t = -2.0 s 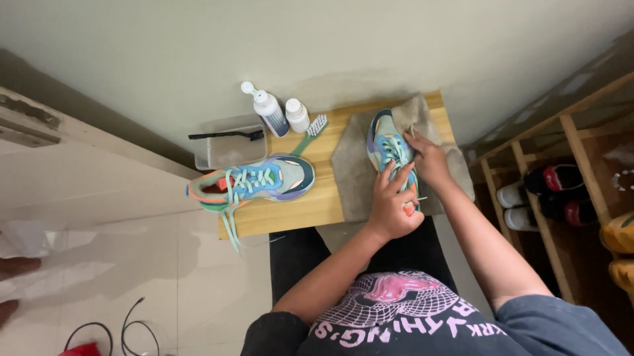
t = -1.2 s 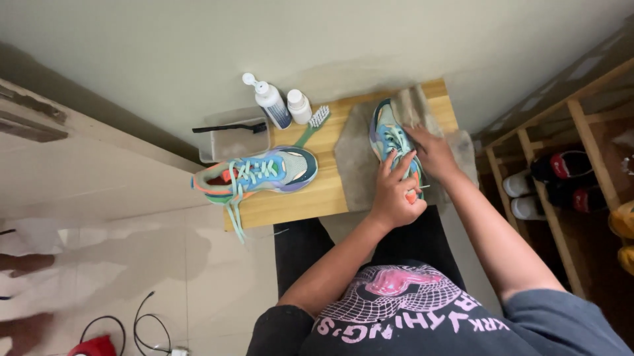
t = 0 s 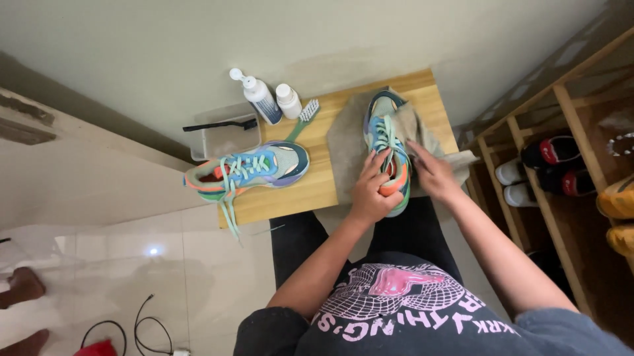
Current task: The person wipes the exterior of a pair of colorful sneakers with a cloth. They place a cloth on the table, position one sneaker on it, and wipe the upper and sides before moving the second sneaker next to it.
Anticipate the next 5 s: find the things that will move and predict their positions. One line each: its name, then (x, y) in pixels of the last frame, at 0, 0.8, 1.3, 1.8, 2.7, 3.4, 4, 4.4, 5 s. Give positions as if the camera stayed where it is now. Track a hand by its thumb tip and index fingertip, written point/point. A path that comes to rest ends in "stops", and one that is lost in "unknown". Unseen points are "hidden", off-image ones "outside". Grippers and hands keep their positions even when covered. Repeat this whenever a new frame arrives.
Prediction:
right hand: (418, 163)/(407, 143) (472, 135)/(474, 122) (411, 122)/(408, 117) (412, 120)/(411, 112) (417, 131)/(417, 125) (437, 110)/(429, 112) (426, 152)/(420, 152) (410, 148)/(422, 134) (419, 170)/(418, 169)

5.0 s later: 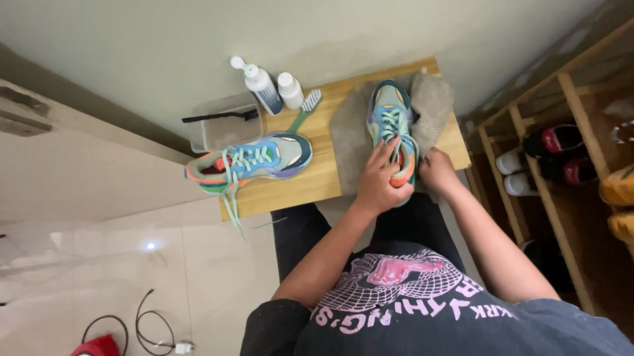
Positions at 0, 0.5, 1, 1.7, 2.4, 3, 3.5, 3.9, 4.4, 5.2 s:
gray-brown cloth: (410, 133) (412, 141) (411, 140) (416, 145) (414, 137) stops
right hand: (422, 163)/(421, 161) (423, 179)/(421, 175) (422, 201)/(424, 200) (442, 172)/(439, 171) (428, 152)/(431, 156) (416, 158)/(426, 166) (441, 109)/(458, 112) (418, 149)/(424, 150) (429, 133)/(431, 131) (441, 148)/(439, 153)

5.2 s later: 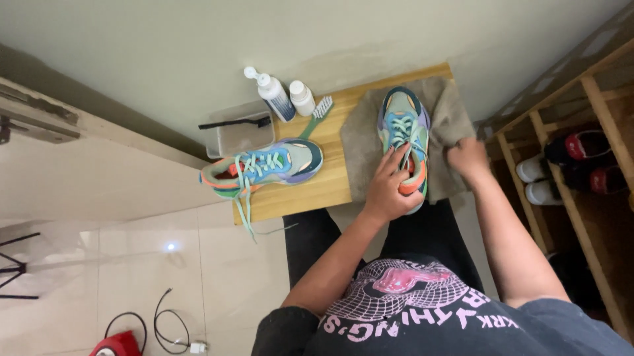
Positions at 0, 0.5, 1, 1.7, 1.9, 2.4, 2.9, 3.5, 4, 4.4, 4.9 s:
gray-brown cloth: (426, 138) (424, 138) (421, 137) (428, 141) (421, 136) (423, 146) (426, 147) (429, 147) (438, 147) (432, 148) (423, 142)
left hand: (418, 190)/(406, 188) (419, 191)/(408, 185) (419, 190)/(408, 185) (418, 190)/(407, 184) (417, 190)/(407, 185) (417, 192)/(405, 186) (418, 191)/(406, 186) (419, 193)/(408, 184) (416, 195)/(408, 185) (419, 194)/(406, 187) (358, 174)/(351, 167)
right hand: (453, 152)/(452, 158) (441, 160)/(442, 162) (442, 149)/(443, 149) (459, 135)/(454, 137) (434, 147)/(430, 148) (455, 197)/(444, 193) (440, 196)/(441, 189) (466, 197)/(455, 187) (513, 155)/(506, 139) (520, 131)/(517, 104) (432, 145)/(427, 131)

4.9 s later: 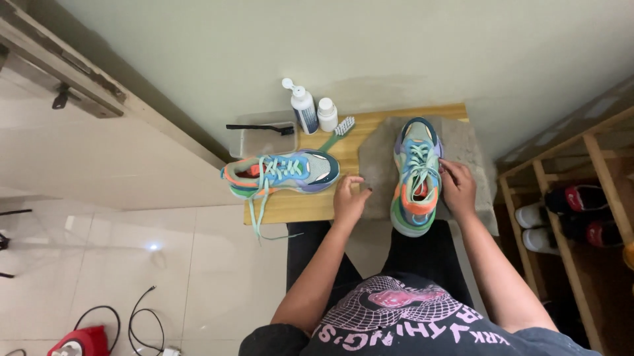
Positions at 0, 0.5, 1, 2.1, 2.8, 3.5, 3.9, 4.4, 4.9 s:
colorful sneaker: (417, 175) (418, 175) (418, 176) (417, 177) (419, 177) (453, 169) stops
gray-brown cloth: (436, 168) (443, 170) (447, 169) (439, 174) (435, 173) (407, 169) (415, 169) stops
left hand: (370, 189)/(364, 182) (392, 169)/(378, 155) (403, 153)/(396, 122) (369, 157)/(370, 136) (371, 183)/(377, 172) (362, 201)/(361, 182) (294, 175)/(271, 158) (281, 169)/(257, 154) (282, 167)/(254, 147)
right hand: (443, 172)/(440, 159) (444, 170)/(442, 157) (442, 172)/(440, 160) (444, 173)/(440, 161) (407, 218)/(427, 201) (455, 210)/(469, 192) (510, 197)/(512, 191) (441, 247)/(452, 238) (413, 249)/(435, 234)

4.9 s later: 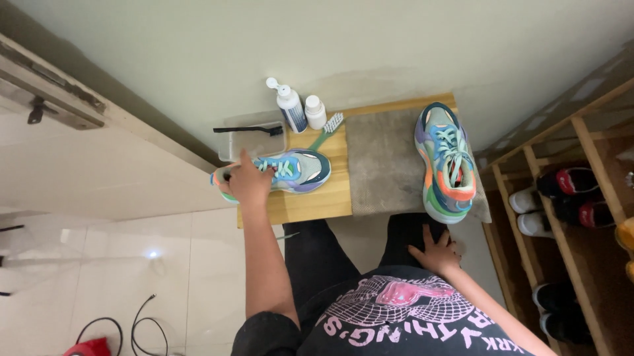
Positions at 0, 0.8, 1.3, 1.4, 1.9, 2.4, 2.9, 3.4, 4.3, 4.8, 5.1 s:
colorful sneaker: (274, 173) (275, 176) (277, 178) (280, 177) (330, 169) (370, 144) (388, 147) (392, 147) (394, 159) stops
gray-brown cloth: (399, 162) (399, 162) (399, 162) (399, 162) (399, 162) (399, 162) (399, 162) (399, 162) (399, 162) (414, 167) (422, 178)
left hand: (271, 169)/(241, 151) (262, 175)/(250, 163) (257, 181)/(251, 163) (256, 182)/(250, 164) (301, 178)/(289, 163) (359, 157)/(350, 144) (386, 147)/(377, 146) (389, 148)/(385, 147) (348, 166)/(334, 149) (367, 137)/(354, 125) (366, 141)/(367, 126)
right hand: (407, 243)/(429, 225) (397, 236)/(416, 212) (398, 234)/(419, 213) (397, 233)/(418, 214) (397, 232)/(417, 213) (398, 231)/(418, 212) (396, 231)/(416, 212) (392, 224)/(415, 207) (404, 207)/(420, 201) (436, 208)/(444, 210) (502, 209)/(500, 201)

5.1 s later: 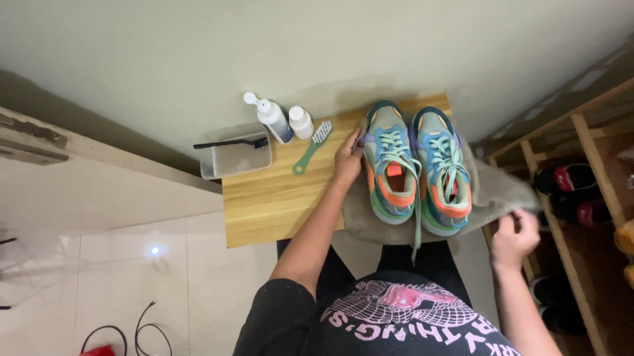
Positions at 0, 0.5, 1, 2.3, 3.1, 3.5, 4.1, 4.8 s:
colorful sneaker: (389, 163) (391, 160) (391, 174) stops
gray-brown cloth: (419, 185) (405, 183) (403, 188) (414, 185) stops
left hand: (359, 145)/(360, 129) (363, 218)/(351, 195) (358, 211)/(352, 200) (361, 148)/(365, 127) (355, 149)/(365, 133) (354, 167)/(365, 134) (356, 155)/(366, 137) (358, 162)/(367, 135)
right hand: (503, 213)/(502, 206) (401, 207)/(405, 188) (404, 227)/(409, 211) (401, 233)/(409, 218) (396, 229)/(407, 216) (399, 232)/(406, 218) (401, 229)/(406, 216) (405, 229)/(404, 215)

